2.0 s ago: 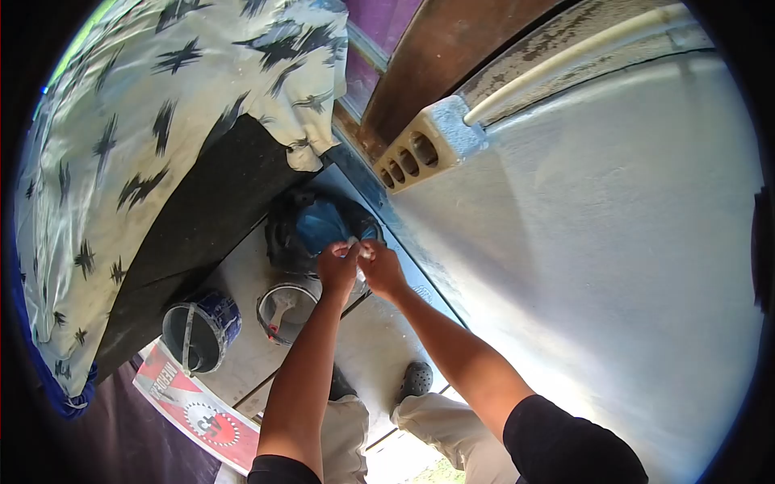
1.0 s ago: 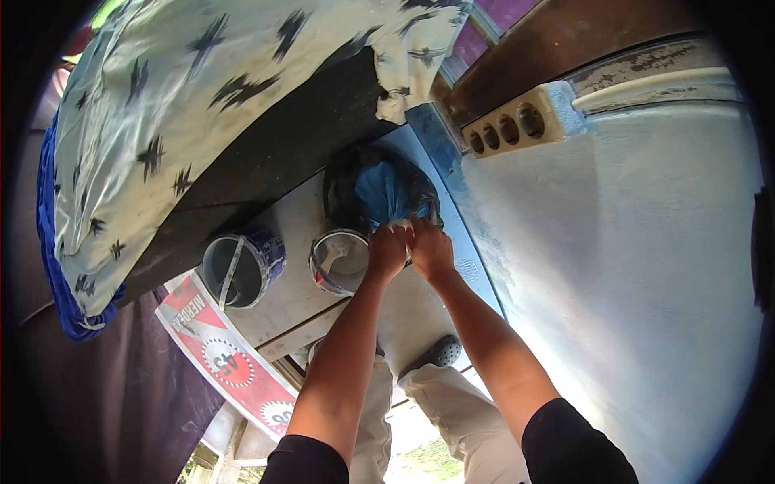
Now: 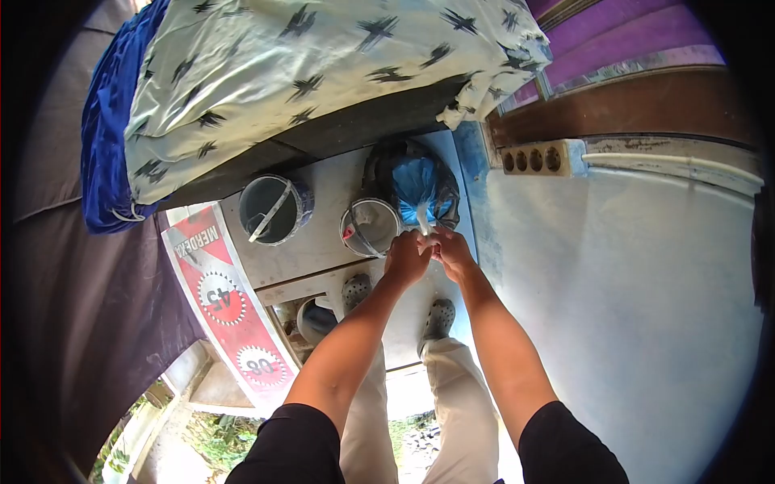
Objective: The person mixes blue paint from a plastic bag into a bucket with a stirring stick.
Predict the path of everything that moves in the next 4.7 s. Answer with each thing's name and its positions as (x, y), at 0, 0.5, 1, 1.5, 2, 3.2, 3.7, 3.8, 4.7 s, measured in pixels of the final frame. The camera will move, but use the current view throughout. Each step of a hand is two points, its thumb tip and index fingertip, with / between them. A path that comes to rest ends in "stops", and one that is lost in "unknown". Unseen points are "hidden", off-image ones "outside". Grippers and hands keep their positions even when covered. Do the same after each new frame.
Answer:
clear plastic bag of blue paint powder: (415, 190) (418, 187) (417, 186) (414, 187) (428, 186) (451, 204) (451, 212) (452, 210) (456, 217)
black plastic bag: (390, 172) (390, 172) (390, 172) (390, 172) (390, 172) (390, 172) (390, 172) (390, 172) (414, 193)
left hand: (427, 245)/(419, 238) (424, 228)/(424, 219) (422, 230)/(421, 221) (425, 226)/(421, 214) (438, 216)/(435, 204) (453, 228)/(453, 224) (452, 231)/(451, 225) (447, 226)/(446, 219) (430, 240)/(427, 218)
right hand: (427, 235)/(422, 233) (434, 254)/(427, 250) (431, 221)/(420, 207) (428, 219)/(420, 206) (455, 210)/(449, 204) (483, 235)/(476, 226) (467, 236)/(469, 224) (468, 227)/(469, 214) (473, 212)/(471, 212)

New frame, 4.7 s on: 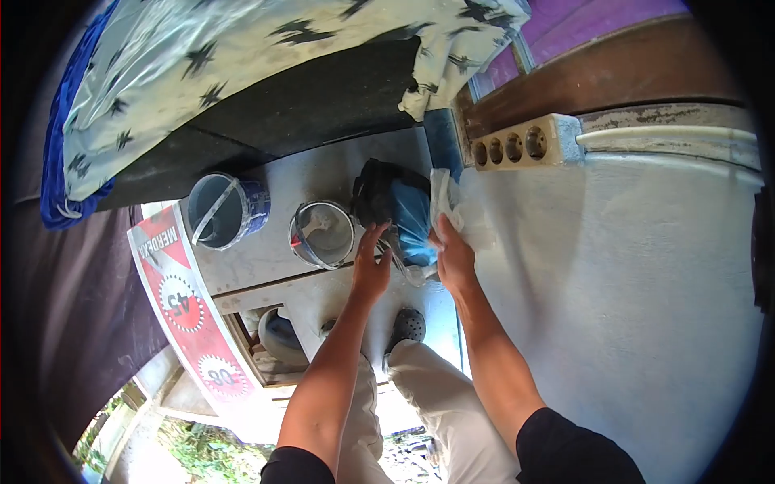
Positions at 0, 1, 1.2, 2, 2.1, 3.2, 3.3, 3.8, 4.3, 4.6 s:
clear plastic bag of blue paint powder: (418, 223) (480, 338) (476, 327) (430, 279) (429, 281) (327, 406) (305, 420) (256, 405) (245, 422) (250, 420)
black plastic bag: (378, 196) (422, 320) (432, 328) (396, 294) (393, 294) (378, 283) stops
left hand: (388, 249)/(385, 224) (395, 268)/(396, 264) (413, 303)/(398, 277) (389, 325)/(375, 284) (390, 335)/(377, 295) (384, 445)/(370, 452) (365, 452)/(359, 453) (292, 439)/(290, 434) (275, 462)/(273, 457) (275, 456)/(271, 450)
right hand: (438, 217)/(437, 217) (569, 358)/(546, 388) (574, 337)/(543, 372) (522, 281)/(501, 315) (514, 283)/(496, 315) (403, 434)/(399, 397) (354, 443)/(375, 429) (272, 450)/(271, 458) (235, 420)/(251, 405) (240, 395)/(246, 402)

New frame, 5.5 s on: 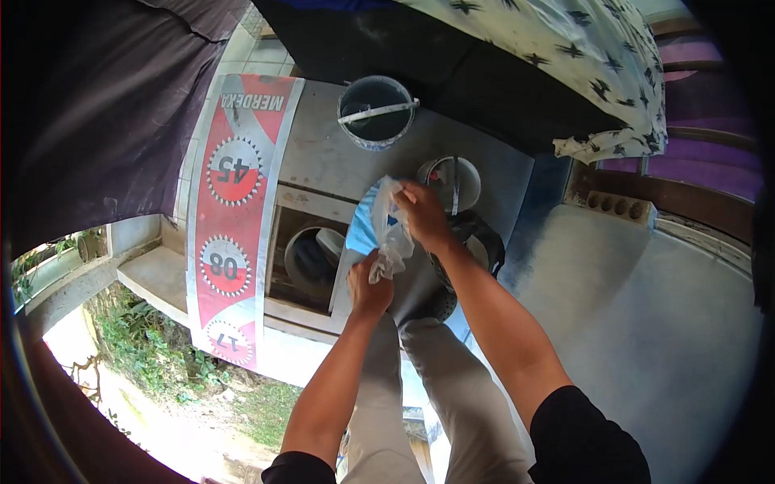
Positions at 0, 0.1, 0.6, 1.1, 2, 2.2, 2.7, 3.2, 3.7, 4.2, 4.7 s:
clear plastic bag of blue paint powder: (379, 226) (379, 222) (375, 212) (380, 204) (377, 212) (377, 213) (372, 220) (378, 220) (381, 211) (377, 213) (371, 217)
left hand: (380, 264)/(383, 255) (380, 260)/(382, 250) (383, 258)/(384, 251) (371, 245)/(370, 224) (322, 224)/(331, 216) (330, 231)/(338, 220) (332, 206)/(352, 222) (323, 217)/(340, 222) (344, 232)/(353, 225) (345, 224)/(349, 223) (340, 221)/(355, 226)
right hand: (393, 194)/(386, 194) (398, 193)/(394, 192) (394, 227)/(397, 222) (396, 231)/(401, 247) (432, 210)/(425, 209) (427, 213)/(421, 210) (389, 239)/(377, 202) (411, 196)/(410, 205) (414, 226)/(413, 221) (411, 219)/(402, 211) (381, 204)/(387, 184)

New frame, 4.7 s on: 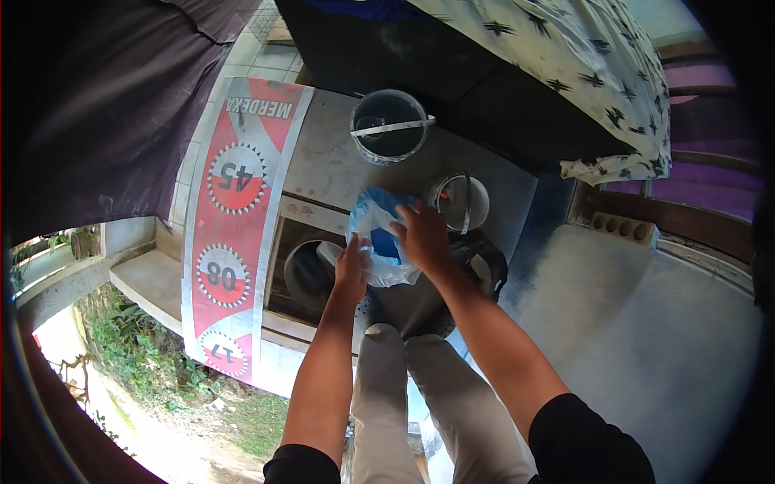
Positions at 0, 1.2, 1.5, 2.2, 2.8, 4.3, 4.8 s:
clear plastic bag of blue paint powder: (383, 235) (388, 225) (393, 231) (396, 232) (395, 224) (385, 216) (380, 214)
small clear plastic cup: (372, 126) (372, 126) (372, 126) (372, 126) (372, 126) (389, 124) (399, 136)
left hand: (350, 237)/(366, 242) (356, 256)/(366, 244) (361, 255)/(366, 254) (366, 243)/(378, 251) (351, 222)/(371, 236) (347, 223)/(366, 236) (347, 217)/(364, 234)
right hand: (395, 222)/(401, 201) (421, 242)/(415, 235) (423, 246)/(420, 243) (429, 212)/(426, 218) (431, 204)/(427, 212) (402, 130)/(400, 131) (418, 128)/(414, 137)

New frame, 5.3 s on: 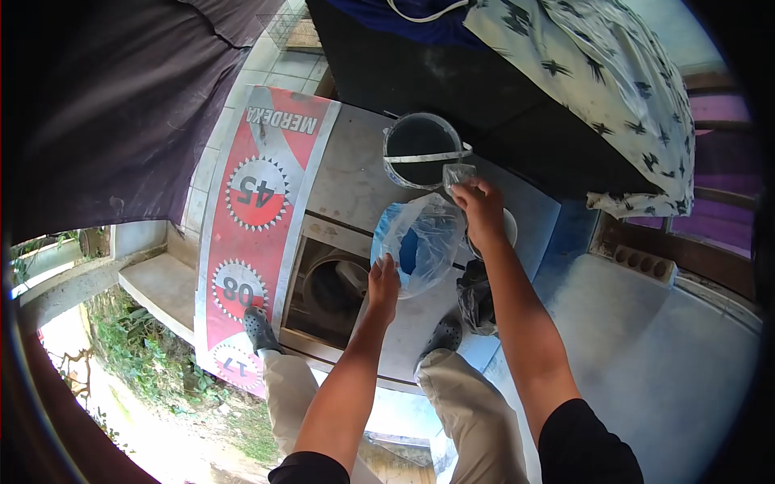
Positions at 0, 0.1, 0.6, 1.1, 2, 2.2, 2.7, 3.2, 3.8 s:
clear plastic bag of blue paint powder: (414, 246) (415, 246) (413, 247) (413, 245) (409, 245) (405, 244) (400, 243) stops
small clear plastic cup: (458, 178) (456, 181) (449, 178) (447, 170) (424, 249) (405, 256) (394, 250) hidden hidden
left hand: (387, 254)/(398, 262) (388, 254)/(398, 262) (383, 258)/(396, 269) (382, 258)/(394, 268) (377, 256)/(391, 265) (374, 261)/(388, 268) (369, 259)/(384, 266) (367, 254)/(382, 264) (361, 250)/(375, 255)
right hand: (458, 183)/(463, 182) (458, 182)/(461, 178) (456, 172)/(445, 170) (441, 185)/(460, 158) (419, 276)/(424, 242) (407, 274)/(407, 240) (395, 261)/(392, 239) (388, 239)/(392, 222) (386, 229)/(392, 224)

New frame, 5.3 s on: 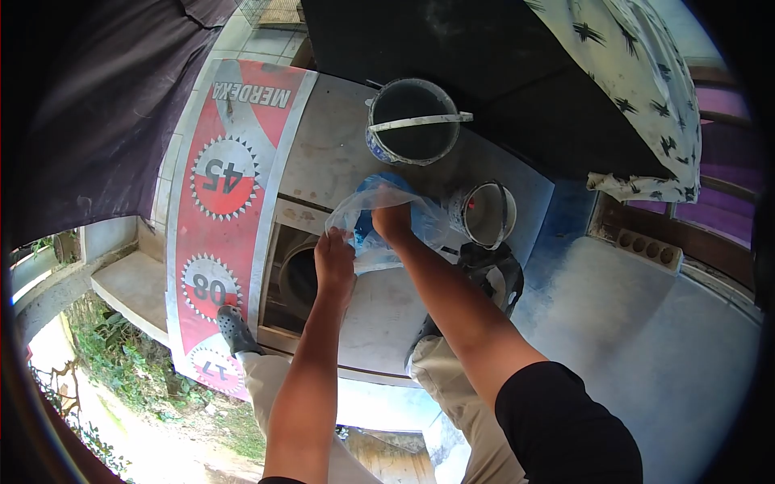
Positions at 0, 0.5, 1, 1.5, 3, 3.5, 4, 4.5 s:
clear plastic bag of blue paint powder: (379, 220) (382, 225) (393, 219) (403, 226) (441, 237) (437, 231) (434, 227) (431, 223)
small clear plastic cup: hidden (383, 214) (390, 235) (411, 251) (532, 254) (529, 235) (513, 229) (507, 227)
left hand: (330, 226)/(352, 232) (338, 236)/(355, 239) (342, 237)/(359, 233) (352, 241)/(369, 231) (416, 255)/(423, 239) (393, 257)/(399, 240) (389, 252)/(395, 235) (387, 251)/(393, 235)
right hand: (376, 199)/(378, 191) (374, 216)/(382, 216) (389, 254)/(402, 254) (409, 271)/(419, 273) (530, 275)/(540, 278) (535, 248)/(541, 245) (521, 234)/(518, 225) (511, 232)/(509, 217)

